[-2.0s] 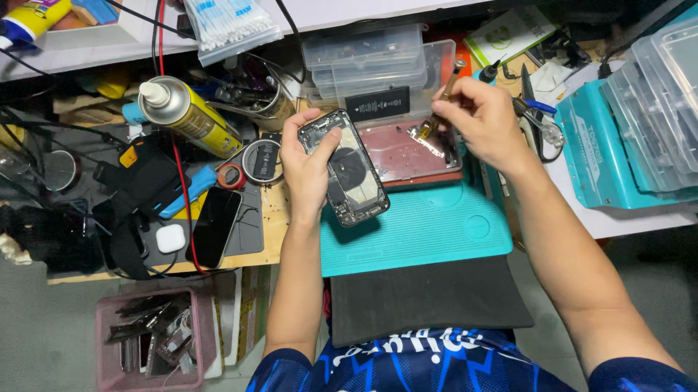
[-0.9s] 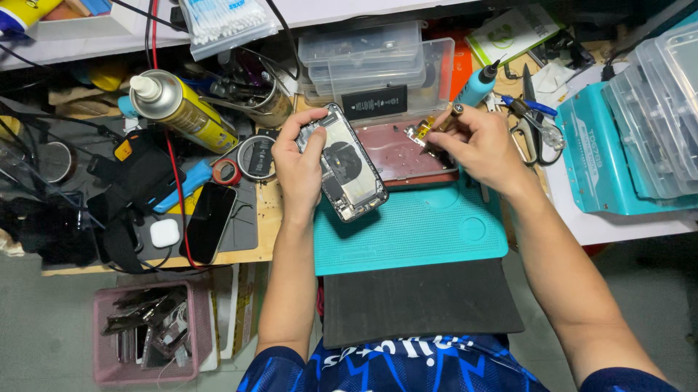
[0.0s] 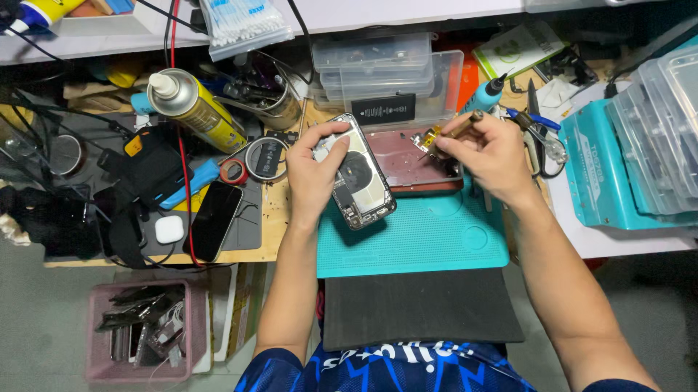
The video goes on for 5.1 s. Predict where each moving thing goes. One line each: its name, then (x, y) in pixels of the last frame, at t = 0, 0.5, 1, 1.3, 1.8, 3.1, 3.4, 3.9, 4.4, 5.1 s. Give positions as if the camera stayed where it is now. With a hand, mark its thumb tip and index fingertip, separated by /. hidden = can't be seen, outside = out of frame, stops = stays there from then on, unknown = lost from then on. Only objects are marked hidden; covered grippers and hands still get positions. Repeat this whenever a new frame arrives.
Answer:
opened smartphone chassis: (353, 171) (386, 189) (382, 195) (380, 195) (376, 195) (373, 199) (373, 198) (367, 188) (368, 188) (362, 192)
gold precision screwdriver: (455, 133) (468, 113) (462, 119) (455, 129) (452, 150) (444, 177) (445, 177) (436, 167) (428, 171) (415, 176)
left hand: (346, 140)/(347, 127) (399, 162)/(391, 141) (391, 160)/(391, 154) (383, 159)/(381, 153) (379, 159)/(377, 155) (380, 169)/(378, 162) (383, 169)/(376, 159) (355, 155)/(342, 118) (361, 152)/(345, 137) (357, 156)/(340, 161)
right hand: (443, 142)/(445, 132) (465, 118)/(469, 100) (456, 125)/(460, 109) (454, 132)/(457, 114) (440, 165)/(431, 144) (428, 178)/(415, 162) (425, 177)/(417, 163) (430, 166)/(426, 152) (418, 169)/(412, 155) (409, 174)/(401, 161)

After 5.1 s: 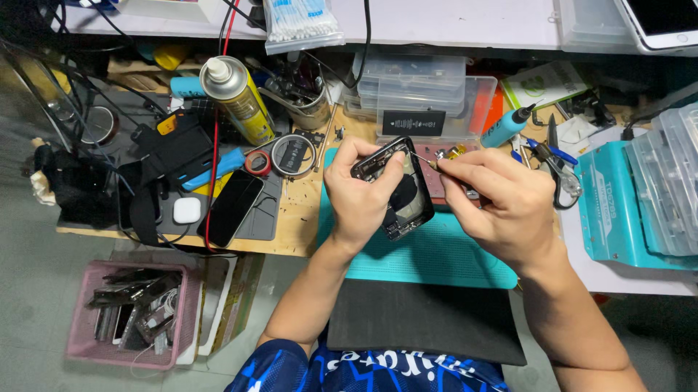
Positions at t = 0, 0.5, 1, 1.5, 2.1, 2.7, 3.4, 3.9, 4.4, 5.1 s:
opened smartphone chassis: (399, 189) (400, 188) (394, 171) (405, 171) (408, 163) (442, 148) (448, 125) (431, 127) (420, 137) (436, 187)
gold precision screwdriver: (458, 179) (456, 180) (456, 182) (463, 174) (472, 168) (502, 164) (505, 144) (482, 143) (470, 147) (469, 158)
left hand: (400, 155)/(383, 158) (402, 157)/(384, 162) (408, 158)/(390, 165) (417, 156)/(399, 159) (422, 150)/(404, 155) (451, 138)/(444, 140) (460, 117)/(445, 123) (440, 119)/(428, 126) (430, 127)/(420, 135) (411, 158)/(416, 151)
right hand: (452, 176)/(447, 163) (450, 178)/(445, 164) (450, 179)/(447, 166) (450, 167)/(458, 159) (455, 156)/(461, 148) (476, 155)/(491, 141) (479, 137)/(493, 124) (463, 138)/(471, 128) (452, 143)/(458, 136) (447, 161)/(451, 169)

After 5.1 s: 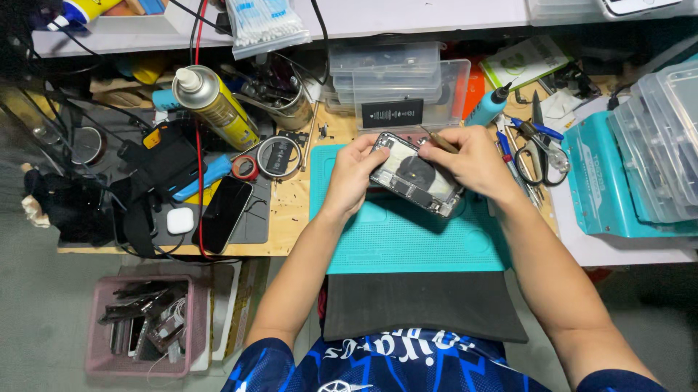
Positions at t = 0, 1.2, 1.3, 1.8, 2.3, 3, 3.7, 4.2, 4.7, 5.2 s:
opened smartphone chassis: (416, 175) (410, 156) (412, 151) (414, 128) (396, 122) (415, 101) (408, 90) (363, 89) (354, 89) (360, 86)
gold precision screwdriver: (445, 144) (448, 135) (451, 126) (437, 94) (411, 96) (440, 106) (440, 100) (457, 104) (470, 107) (447, 126)
left hand: (387, 150)/(392, 142) (377, 141)/(386, 130) (381, 134)/(392, 122) (386, 113)/(397, 103) (373, 106)/(385, 93) (406, 100)/(408, 79) (395, 97)/(395, 78) (347, 121)/(352, 87) (364, 116)/(364, 92) (366, 108)/(371, 95)
right hand: (423, 149)/(429, 156) (436, 141)/(431, 125) (439, 131)/(435, 120) (424, 102)/(415, 93) (401, 100)/(396, 92) (425, 104)/(424, 91) (418, 100)/(422, 85) (486, 105)/(474, 101) (451, 114)/(442, 109) (436, 138)/(434, 131)

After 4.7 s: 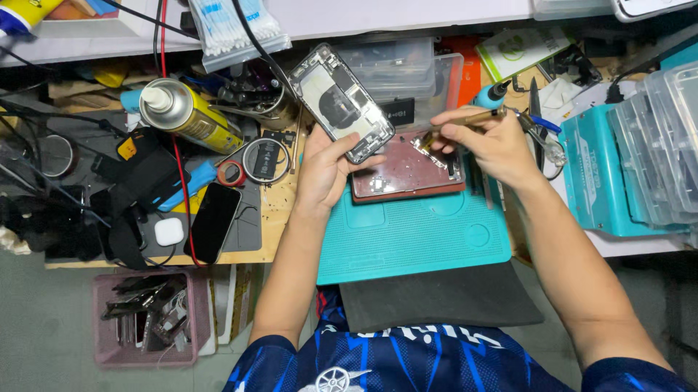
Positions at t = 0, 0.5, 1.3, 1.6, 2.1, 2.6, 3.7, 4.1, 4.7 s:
opened smartphone chassis: (341, 105) (348, 101) (341, 106) (338, 106) (356, 106) (363, 108) (343, 111) (345, 107) (346, 103)
gold precision screwdriver: (467, 121) (443, 142) (429, 146) (463, 129) (460, 140) (453, 146) (426, 136) (451, 126) (464, 121)
left hand: (354, 135)/(352, 106) (356, 126)/(360, 109) (349, 129)/(350, 114) (346, 130)/(348, 115) (366, 130)/(368, 114) (372, 131)/(374, 115) (351, 133)/(351, 116) (352, 129)/(354, 113) (353, 125)/(356, 109)
right hand: (446, 128)/(436, 122) (431, 155)/(429, 147) (416, 157)/(418, 149) (448, 138)/(450, 130) (449, 151)/(451, 146) (440, 158)/(442, 154) (423, 145)/(432, 163) (437, 126)/(439, 144) (452, 133)/(454, 122)

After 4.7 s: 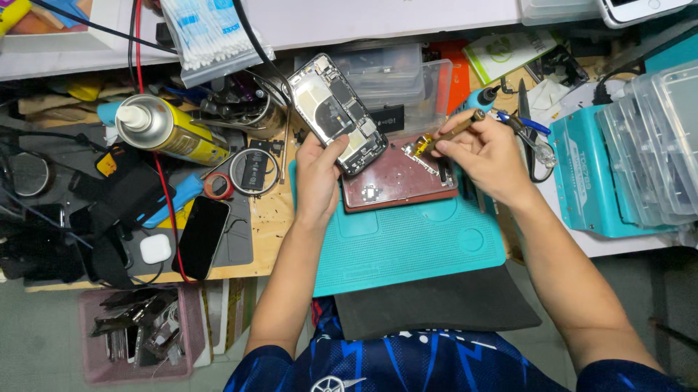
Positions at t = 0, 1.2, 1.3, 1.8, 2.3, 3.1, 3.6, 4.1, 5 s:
opened smartphone chassis: (335, 115) (325, 123) (323, 124) (342, 127) (343, 115) (300, 137) (301, 136) (352, 106) (359, 111)
gold precision screwdriver: (456, 131) (420, 153) (421, 153) (470, 133) (456, 149) (429, 139) (409, 152) (445, 160) (448, 169)
left hand: (342, 137)/(345, 120) (327, 150)/(299, 109) (329, 146)/(325, 118) (374, 172)/(363, 155) (384, 172)/(373, 157) (334, 175)/(327, 168) (331, 172)/(324, 166) (382, 161)/(375, 153) (387, 167)/(378, 159)
right hand: (444, 144)/(446, 133) (410, 170)/(411, 161) (412, 168)/(413, 157) (458, 145)/(468, 123) (444, 159)/(454, 142) (414, 146)/(414, 147) (407, 153)/(406, 153) (443, 168)/(444, 145) (432, 170)/(427, 156)

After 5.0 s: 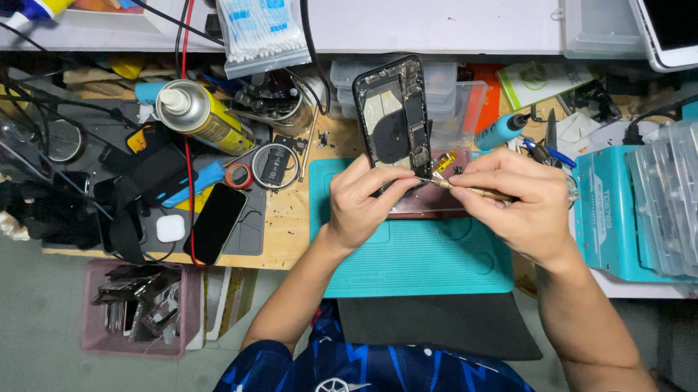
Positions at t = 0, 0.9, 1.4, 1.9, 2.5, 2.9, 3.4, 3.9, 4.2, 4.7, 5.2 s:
opened smartphone chassis: (395, 122) (378, 118) (377, 129) (380, 122) (380, 120) (378, 121) (380, 122) (374, 125) (367, 126) stops
gold precision screwdriver: (476, 191) (477, 175) (482, 177) (463, 190) (449, 197) (449, 197) (448, 195) (445, 190) (440, 186) stops
left hand: (414, 180)/(406, 171) (387, 158)/(330, 100) (397, 157)/(407, 134) (402, 151)/(421, 132) (403, 149)/(425, 126) (403, 149)/(423, 125) (403, 149)/(421, 123) (397, 150)/(412, 126) stops
right hand: (459, 190)/(456, 175) (462, 179)/(465, 160) (464, 175)/(465, 159) (455, 191)/(451, 176) (437, 195)/(435, 180) (437, 195)/(436, 180) (434, 193)/(434, 179) (434, 188)/(431, 174) (430, 188)/(425, 176) stops

